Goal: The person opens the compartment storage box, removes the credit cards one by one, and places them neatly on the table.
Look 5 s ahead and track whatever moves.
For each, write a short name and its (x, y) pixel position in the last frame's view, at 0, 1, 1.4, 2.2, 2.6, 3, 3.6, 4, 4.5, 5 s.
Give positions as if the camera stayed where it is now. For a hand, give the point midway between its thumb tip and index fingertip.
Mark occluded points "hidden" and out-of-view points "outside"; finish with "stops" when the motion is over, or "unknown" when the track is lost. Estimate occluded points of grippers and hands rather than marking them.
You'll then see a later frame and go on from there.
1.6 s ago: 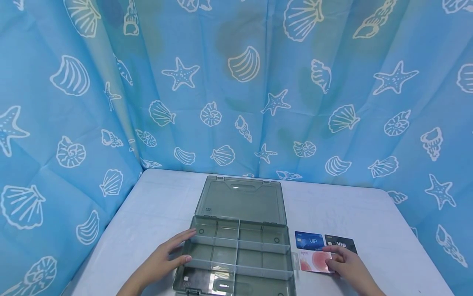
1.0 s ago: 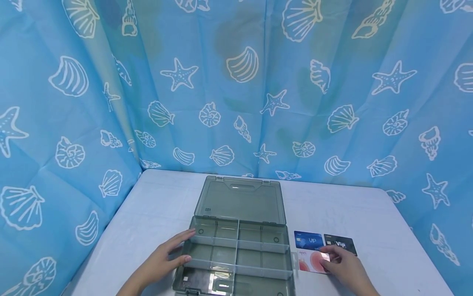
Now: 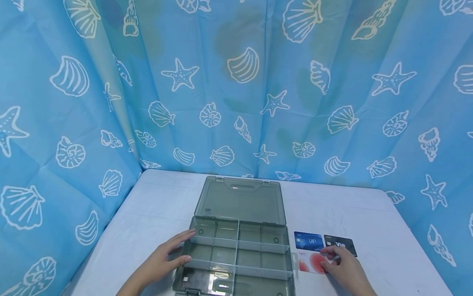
right hand: (321, 253) (309, 247) (300, 247) (280, 252) (269, 255) (258, 255) (237, 256) (223, 260) (220, 263) (217, 268)

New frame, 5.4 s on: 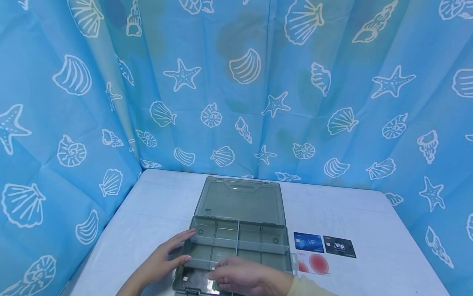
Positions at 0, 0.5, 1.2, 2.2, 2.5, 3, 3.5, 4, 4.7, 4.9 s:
plain black card with small gold VIP lettering: (200, 280) (198, 279) (197, 277) (194, 275) (193, 275) (194, 275) (196, 275) (201, 274) (212, 273) (216, 271)
right hand: (217, 269) (212, 271) (214, 266) (201, 264) (199, 266) (201, 267) (204, 268) (211, 266) (226, 263) (230, 260)

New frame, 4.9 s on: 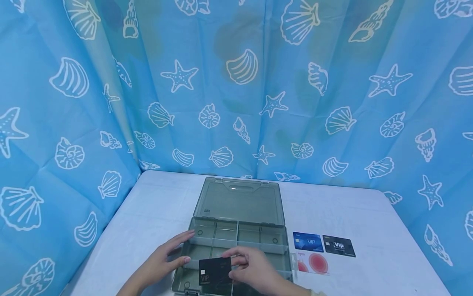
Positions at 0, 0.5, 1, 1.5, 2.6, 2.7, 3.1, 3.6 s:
plain black card with small gold VIP lettering: (215, 271) (227, 264) (243, 258) (260, 257) (296, 255) (300, 255) (314, 257) hidden
right hand: (229, 261) (241, 252) (256, 248) (274, 246) (308, 244) (311, 244) (324, 246) unknown

